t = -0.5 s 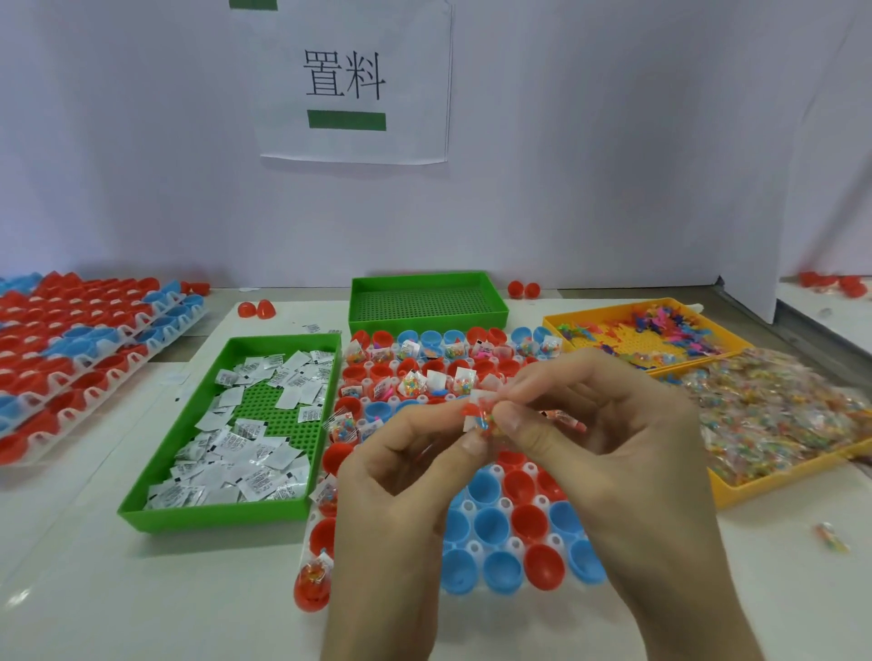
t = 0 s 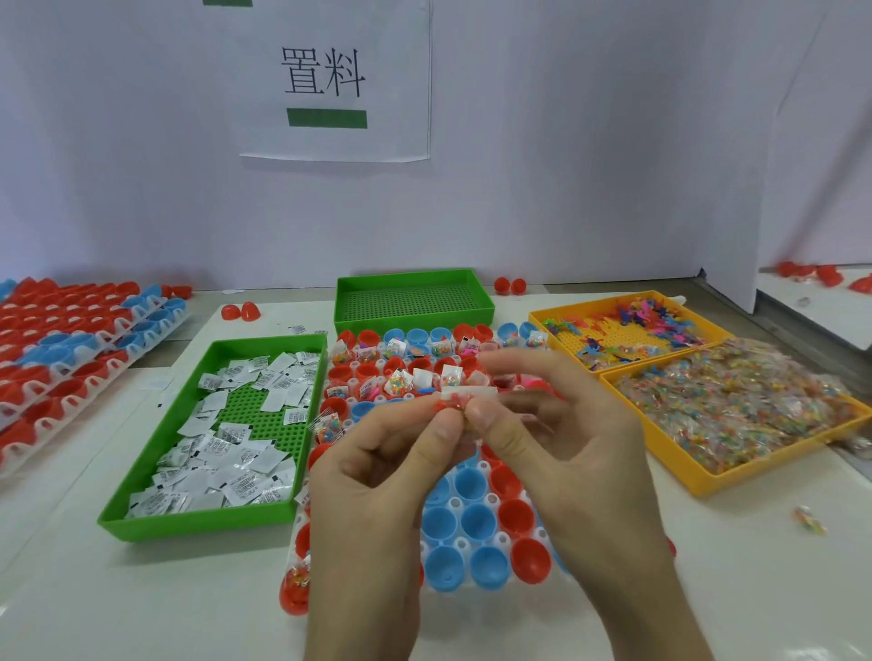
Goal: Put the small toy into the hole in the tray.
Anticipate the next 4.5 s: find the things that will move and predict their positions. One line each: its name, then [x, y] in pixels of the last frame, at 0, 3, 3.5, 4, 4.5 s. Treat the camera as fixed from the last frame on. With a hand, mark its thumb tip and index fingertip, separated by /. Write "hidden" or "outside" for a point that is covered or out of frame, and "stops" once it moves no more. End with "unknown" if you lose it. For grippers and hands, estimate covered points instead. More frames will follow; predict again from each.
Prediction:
candy packet bundled with label and red toy: [458, 399] hidden [605, 472] [615, 474] [615, 474]
right hand: [469, 405]/[476, 365] [598, 472]/[597, 472] [600, 477]/[588, 468] [652, 400]/[642, 399] [674, 409]/[675, 394]

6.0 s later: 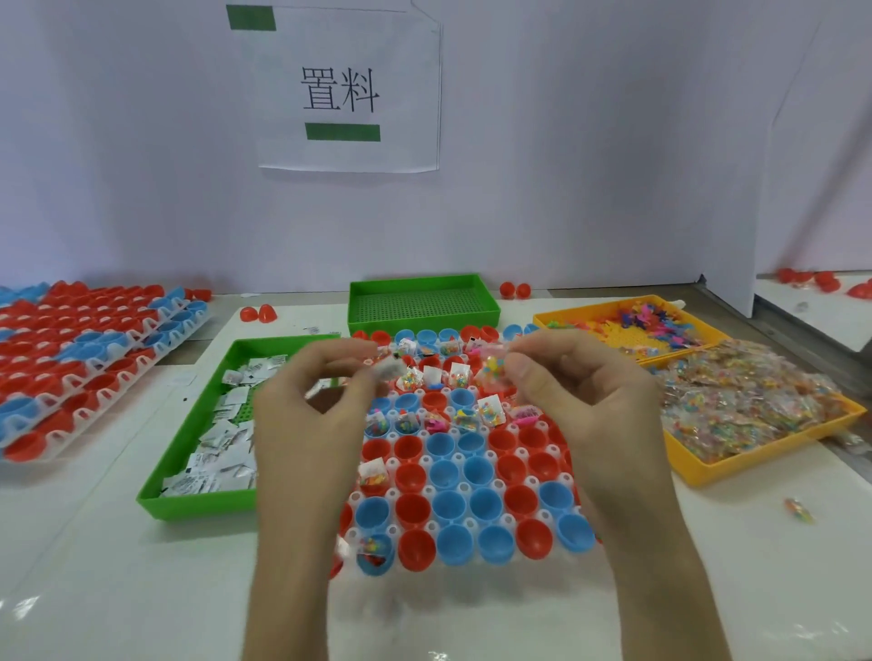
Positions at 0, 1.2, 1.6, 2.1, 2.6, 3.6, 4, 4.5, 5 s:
candy packet bundled with label and blue toy: [493, 368] [420, 383] [423, 390] [411, 395] [475, 402] [561, 388] [600, 450] [581, 458] [580, 458]
left hand: [385, 366]/[380, 350] [423, 397]/[407, 368] [424, 401]/[406, 379] [418, 408]/[402, 387] [480, 421]/[454, 388] [444, 402]/[439, 374] [393, 391]/[410, 383] [380, 390]/[391, 379] [381, 394]/[387, 379]
right hand: [515, 364]/[507, 349] [535, 317]/[519, 313] [593, 353]/[588, 345] [555, 271]/[556, 259] [495, 382]/[493, 367] [573, 387]/[575, 360] [597, 438]/[593, 431] [577, 448]/[576, 442] [563, 456]/[562, 453]

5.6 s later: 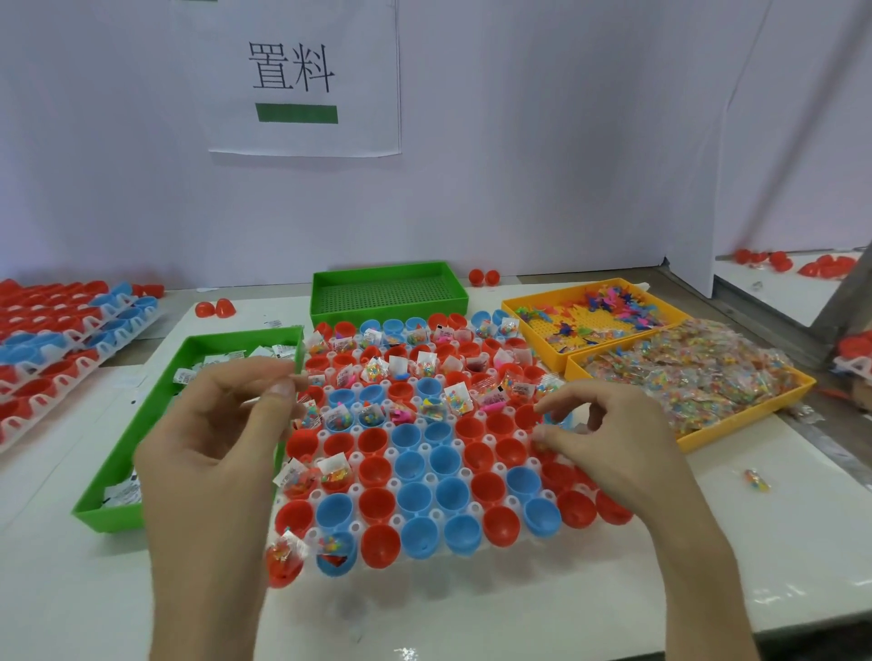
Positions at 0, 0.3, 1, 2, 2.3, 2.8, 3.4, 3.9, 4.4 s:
candy packet bundled with label and green toy: hidden hidden hidden hidden hidden hidden [552, 355] [470, 404] [456, 400]
left hand: [278, 384]/[294, 369] [256, 450]/[242, 419] [221, 406]/[209, 400] [329, 371]/[312, 371] [337, 373]/[328, 368] [344, 384]/[335, 372] [453, 401]/[455, 375] [454, 402]/[478, 360] [464, 408]/[457, 366]
right hand: [531, 429]/[535, 416] [621, 397]/[610, 375] [634, 409]/[624, 387] [635, 414]/[630, 407] [625, 419]/[615, 412] [639, 402]/[640, 384] [560, 345]/[587, 336] [467, 390]/[489, 360] [452, 402]/[443, 364]

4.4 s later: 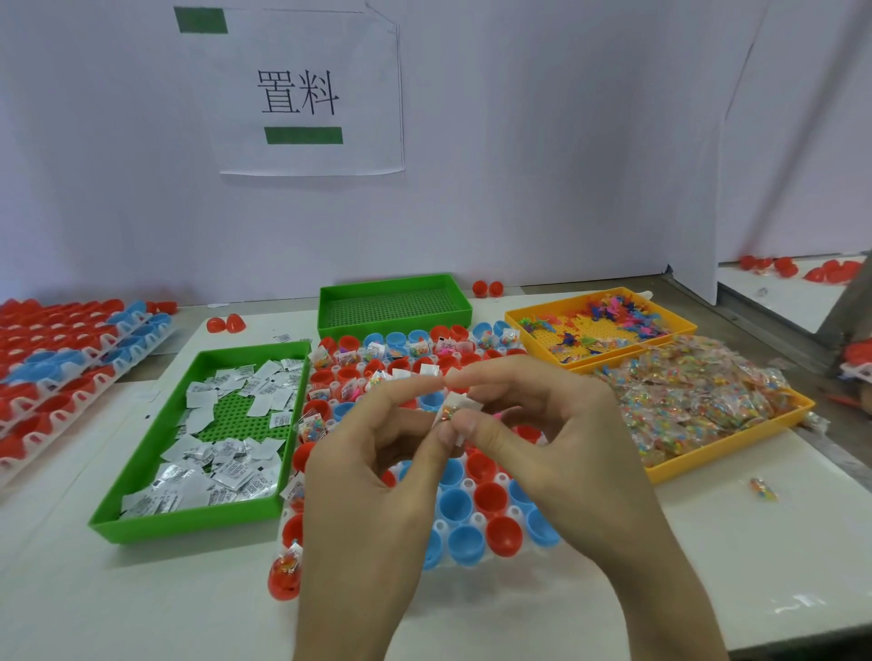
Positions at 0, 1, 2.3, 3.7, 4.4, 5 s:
candy packet bundled with label and green toy: [456, 413] [363, 392] [378, 410] [495, 465] hidden hidden
left hand: [464, 421]/[457, 380] [387, 406]/[393, 383] [442, 429]/[422, 406] [342, 414]/[350, 401] [223, 465]/[255, 447] [259, 512]/[266, 495]
right hand: [453, 415]/[443, 378] [578, 325]/[567, 309] [459, 405]/[440, 390] [507, 453]/[502, 439] [497, 453]/[487, 458] [506, 463]/[491, 452]

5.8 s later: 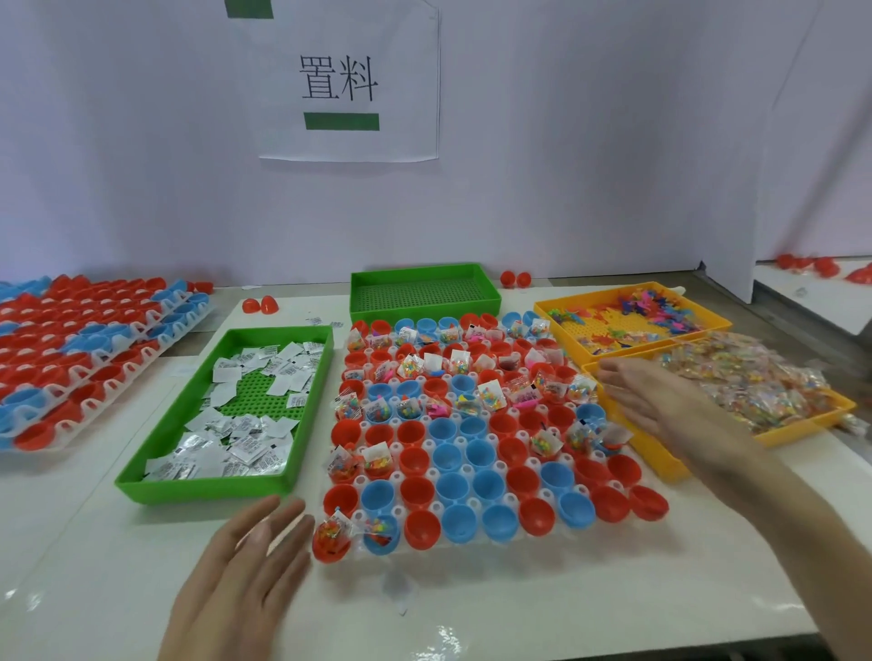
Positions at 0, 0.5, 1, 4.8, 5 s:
tray of red and blue egg cups: [458, 427] [430, 427] [388, 436] stops
yellow tray of candy packets: [722, 393] [722, 393] hidden [700, 426] [700, 426]
left hand: [266, 537]/[289, 503] [240, 485]/[281, 476] unknown
right hand: [609, 363]/[588, 362] [590, 366]/[575, 371] unknown

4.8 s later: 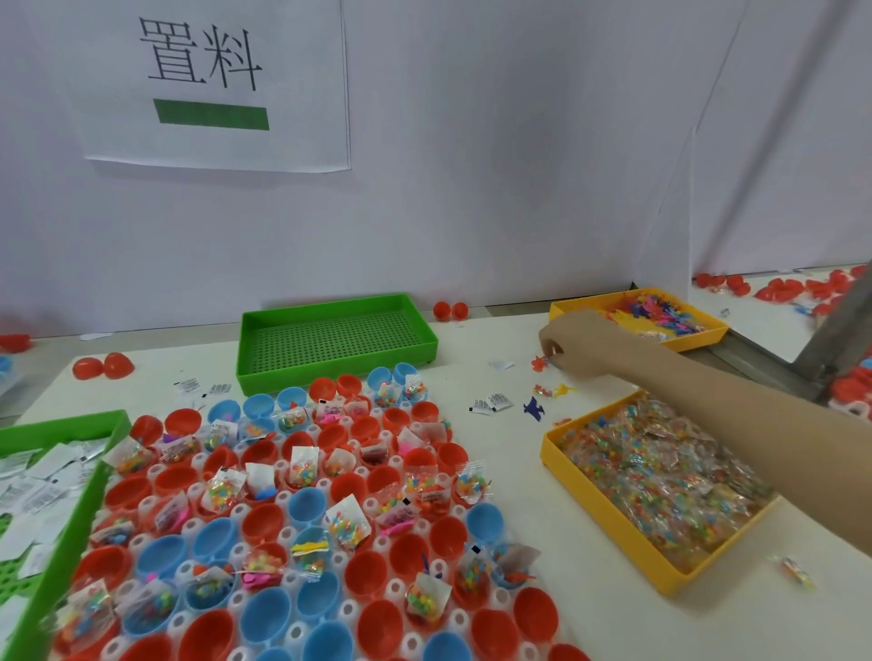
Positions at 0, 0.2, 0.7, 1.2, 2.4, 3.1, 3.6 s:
small red toy figure: [540, 364] [540, 364] [499, 383] [470, 396] hidden hidden hidden

